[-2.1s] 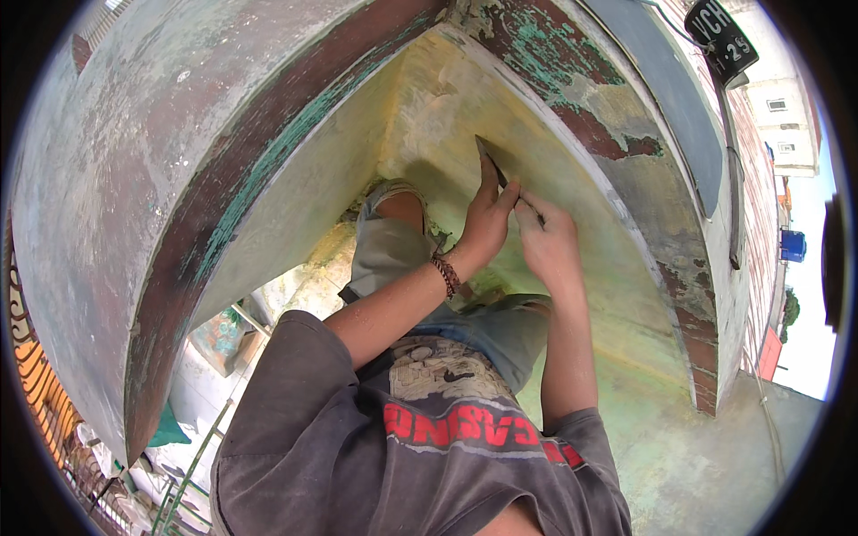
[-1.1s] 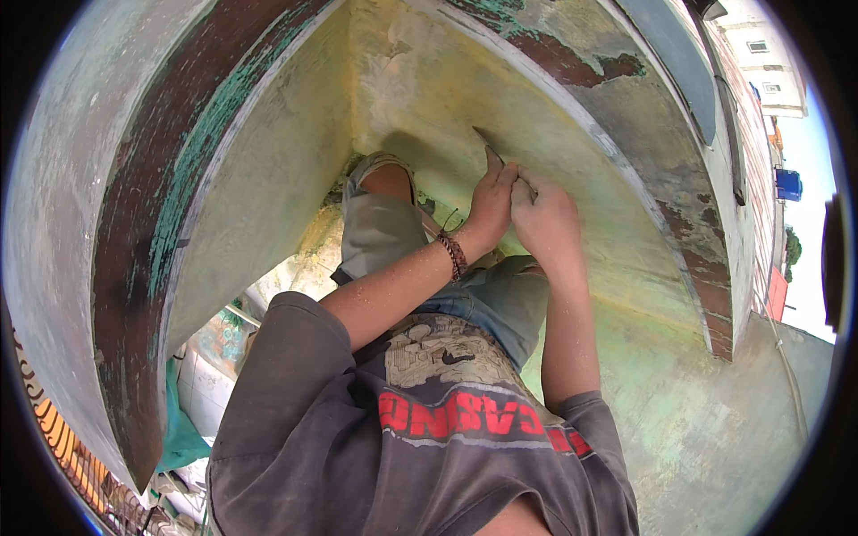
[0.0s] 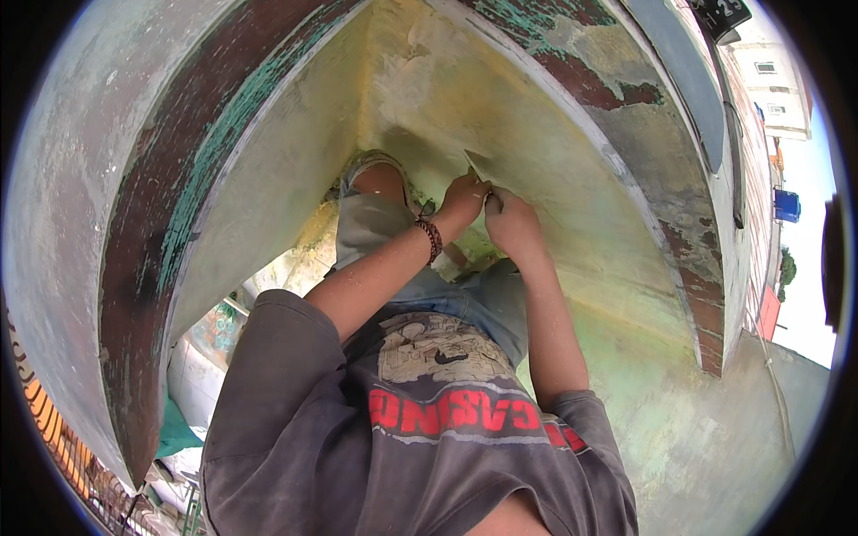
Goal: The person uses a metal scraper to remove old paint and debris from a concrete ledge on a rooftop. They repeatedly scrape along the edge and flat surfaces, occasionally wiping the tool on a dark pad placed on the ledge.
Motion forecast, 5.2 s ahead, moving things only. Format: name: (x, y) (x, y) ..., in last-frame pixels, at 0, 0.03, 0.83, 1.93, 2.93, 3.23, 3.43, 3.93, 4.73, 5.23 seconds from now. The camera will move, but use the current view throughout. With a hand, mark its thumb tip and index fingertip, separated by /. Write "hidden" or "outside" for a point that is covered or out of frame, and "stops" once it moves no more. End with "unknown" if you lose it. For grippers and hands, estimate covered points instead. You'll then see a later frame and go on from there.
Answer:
metal scraper with wooden handle: (480, 181) (482, 186) (559, 208) (522, 149) (473, 230) (468, 234) (465, 231) (469, 233) (482, 241) (479, 243)
left hand: (490, 182)/(480, 174) (490, 190)/(480, 182) (524, 231)/(503, 185) (522, 141)/(522, 163) (469, 221)/(463, 228) (462, 222)/(456, 230) (461, 221)/(455, 230) (465, 217)/(459, 231) (452, 155)/(435, 146) outside
right hand: (496, 200)/(495, 187) (493, 207)/(494, 194) (555, 241)/(554, 226) (519, 187)/(528, 176) (477, 252)/(465, 254) (470, 257)/(460, 257) (469, 256)/(460, 254) (470, 262)/(466, 255) (477, 271)/(473, 263) (476, 270)/(470, 264)

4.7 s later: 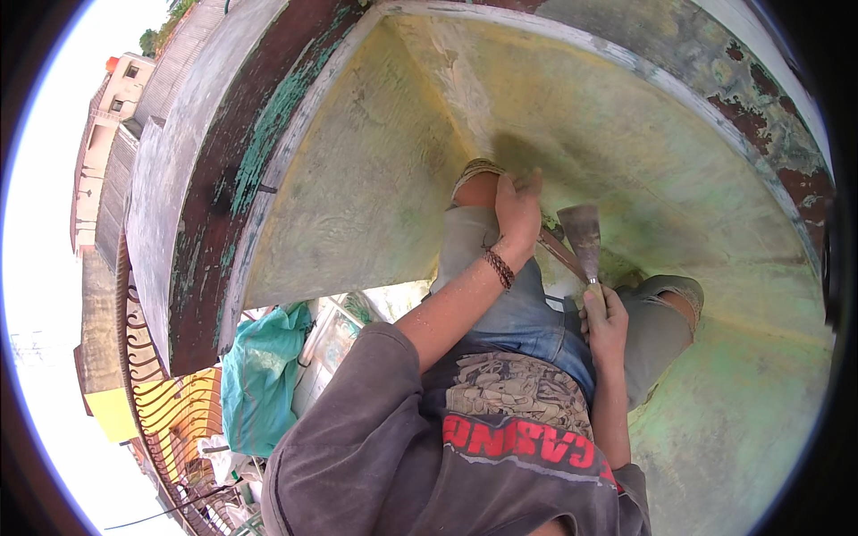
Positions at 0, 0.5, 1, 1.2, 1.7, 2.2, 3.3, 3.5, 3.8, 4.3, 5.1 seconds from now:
metal scraper with wooden handle: (589, 259) (587, 262) (614, 269) (625, 274) (652, 283) (664, 273) (717, 248) (720, 252) (685, 233) (632, 245) (593, 280)
left hand: (531, 166)/(520, 166) outside (777, 281)/(759, 249) (711, 180)/(703, 164) outside (684, 4)/outside outside outside (686, 4)/outside (695, 12)/outside (690, 20)/outside
right hand: (586, 292)/(585, 287) (586, 292)/(583, 289) (599, 298)/(600, 299) (612, 294)/(605, 292) (634, 290)/(626, 293) (652, 307)/(660, 293) (733, 284)/(736, 265) (725, 281)/(730, 262) (700, 266)/(705, 250) (631, 271)/(635, 259) (589, 296)/(597, 284)

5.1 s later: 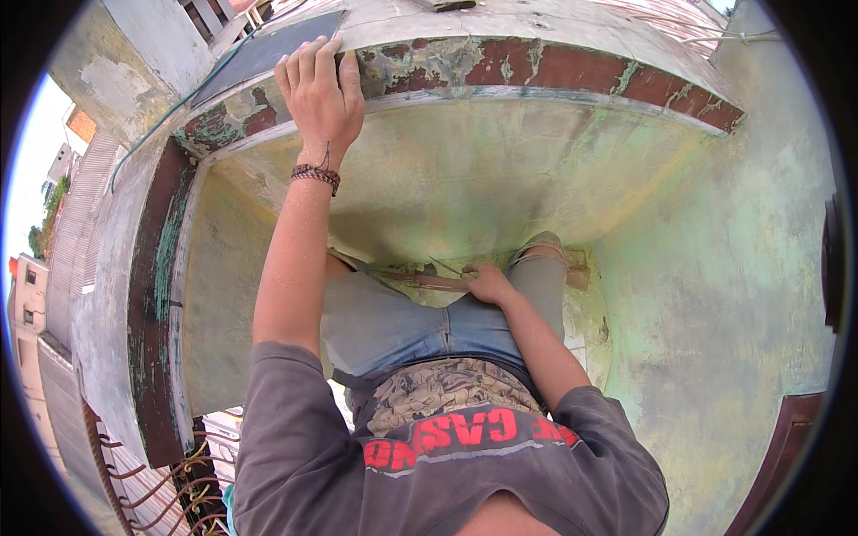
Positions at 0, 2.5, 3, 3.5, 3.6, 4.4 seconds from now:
metal scraper with wooden handle: (454, 271) (479, 267) (479, 243) (467, 241) stops
right hand: (459, 284)/(462, 272) (476, 275)/(484, 269) (477, 252)/(481, 253) (461, 246)/(467, 250) (460, 247)/(465, 250) (457, 248)/(460, 251)

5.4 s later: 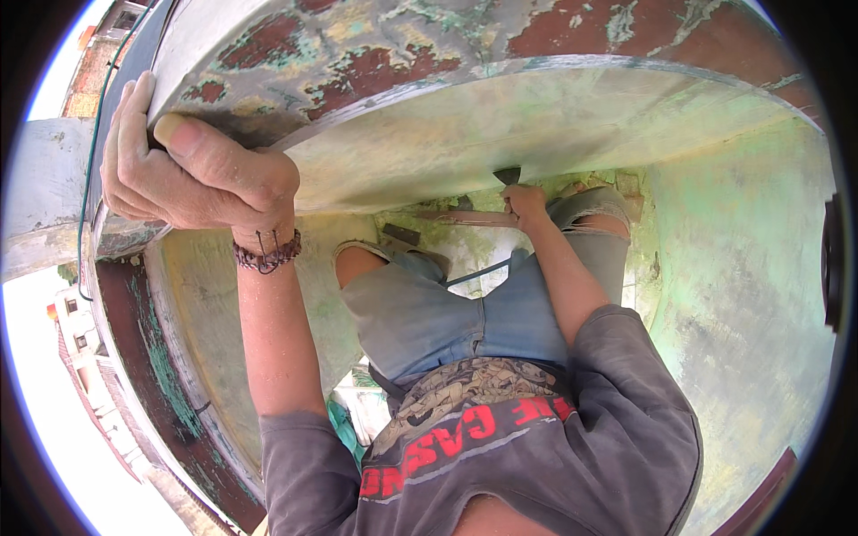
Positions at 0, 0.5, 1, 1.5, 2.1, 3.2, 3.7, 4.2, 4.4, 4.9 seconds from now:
metal scraper with wooden handle: (511, 184) (497, 183) (489, 181) (493, 190) (499, 189) (441, 211) (466, 263) (477, 288) (473, 295) (451, 316)
left hand: (179, 126)/(152, 77) (152, 138)/(147, 78) (155, 137)/(140, 91) (176, 108)/(155, 67) outside (342, 221)/(377, 218) (395, 229)/(415, 236) (439, 230)/(442, 256) (427, 243)/(436, 260) (391, 245)/(401, 267)
right hand: (503, 193)/(505, 197) (487, 197)/(488, 202) (476, 191)/(476, 201) (476, 202)/(475, 201) (511, 211)/(514, 204) (504, 184)/(482, 211) (506, 257)/(495, 261) (499, 289)/(491, 300) (495, 299)/(486, 308) (470, 340)/(461, 323)

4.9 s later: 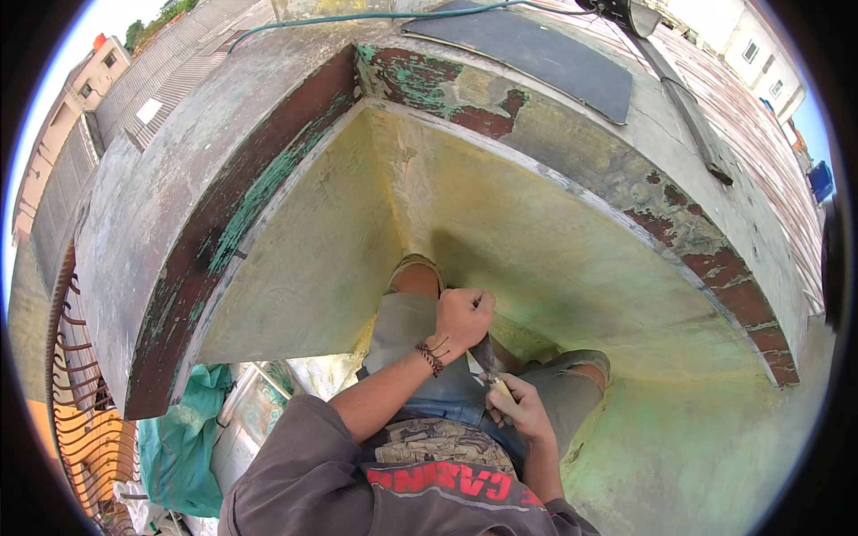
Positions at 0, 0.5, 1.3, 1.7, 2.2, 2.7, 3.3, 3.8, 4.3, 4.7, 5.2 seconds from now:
metal scraper with wooden handle: (487, 367) (506, 347) (549, 338) (579, 334) (583, 329) (605, 330) (602, 335) (627, 347) (659, 354) (672, 358) (687, 341)
left hand: (490, 289)/(477, 308) (530, 189)/(494, 114) (505, 294)/(504, 275) (564, 344)/(566, 325) (565, 343)/(574, 326) (568, 341)/(571, 317) (562, 336)/(566, 318) (603, 308)/(612, 282) (735, 305)/(771, 274) (732, 303)/(768, 271) (739, 299)/(768, 268)
right hand: (489, 393)/(481, 379) (504, 381)/(502, 369) (537, 371)/(535, 358) (560, 374)/(552, 351) (572, 366)/(554, 337) (568, 351)/(572, 328) (570, 353)/(570, 337) (611, 353)/(602, 340) (649, 366)/(643, 354) (661, 365)/(662, 351) (674, 351)/(674, 332)

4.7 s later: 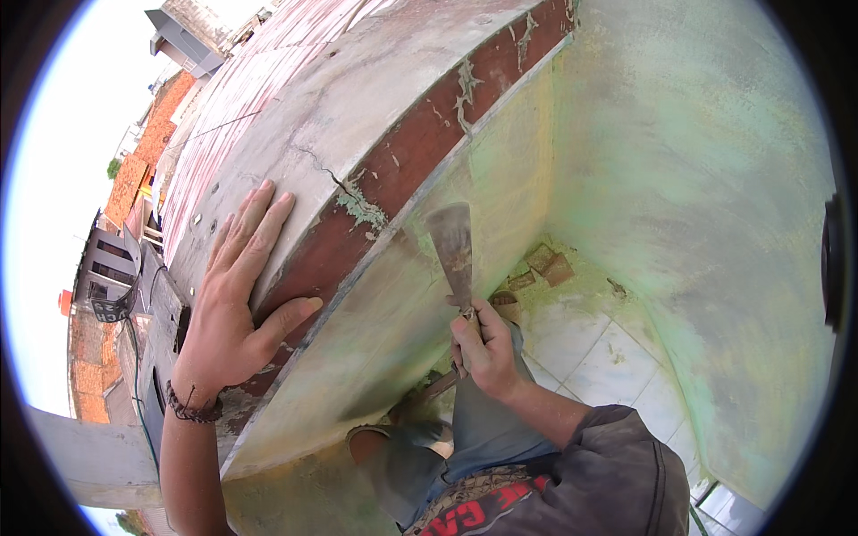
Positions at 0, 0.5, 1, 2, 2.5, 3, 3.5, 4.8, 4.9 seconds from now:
metal scraper with wooden handle: (461, 288) (427, 288) (487, 260) (190, 186) (189, 182) (196, 206) (171, 284) (170, 261) (178, 249)
left hand: (320, 302)/(289, 195) (322, 276)/(286, 193) (358, 239)/(311, 174) (161, 350)/(152, 325) (175, 310)/(170, 276) (175, 308)/(178, 285) (164, 303)/(167, 296) (173, 307)/(171, 290) (175, 304)/(174, 290)
right hand: (457, 322)/(449, 302) (426, 324)/(414, 302) (479, 298)/(480, 267) (204, 208)/(218, 189) (220, 219)/(211, 175) (219, 217)/(216, 177) (176, 286)/(147, 253) (176, 292)/(171, 238) (181, 282)/(182, 228)

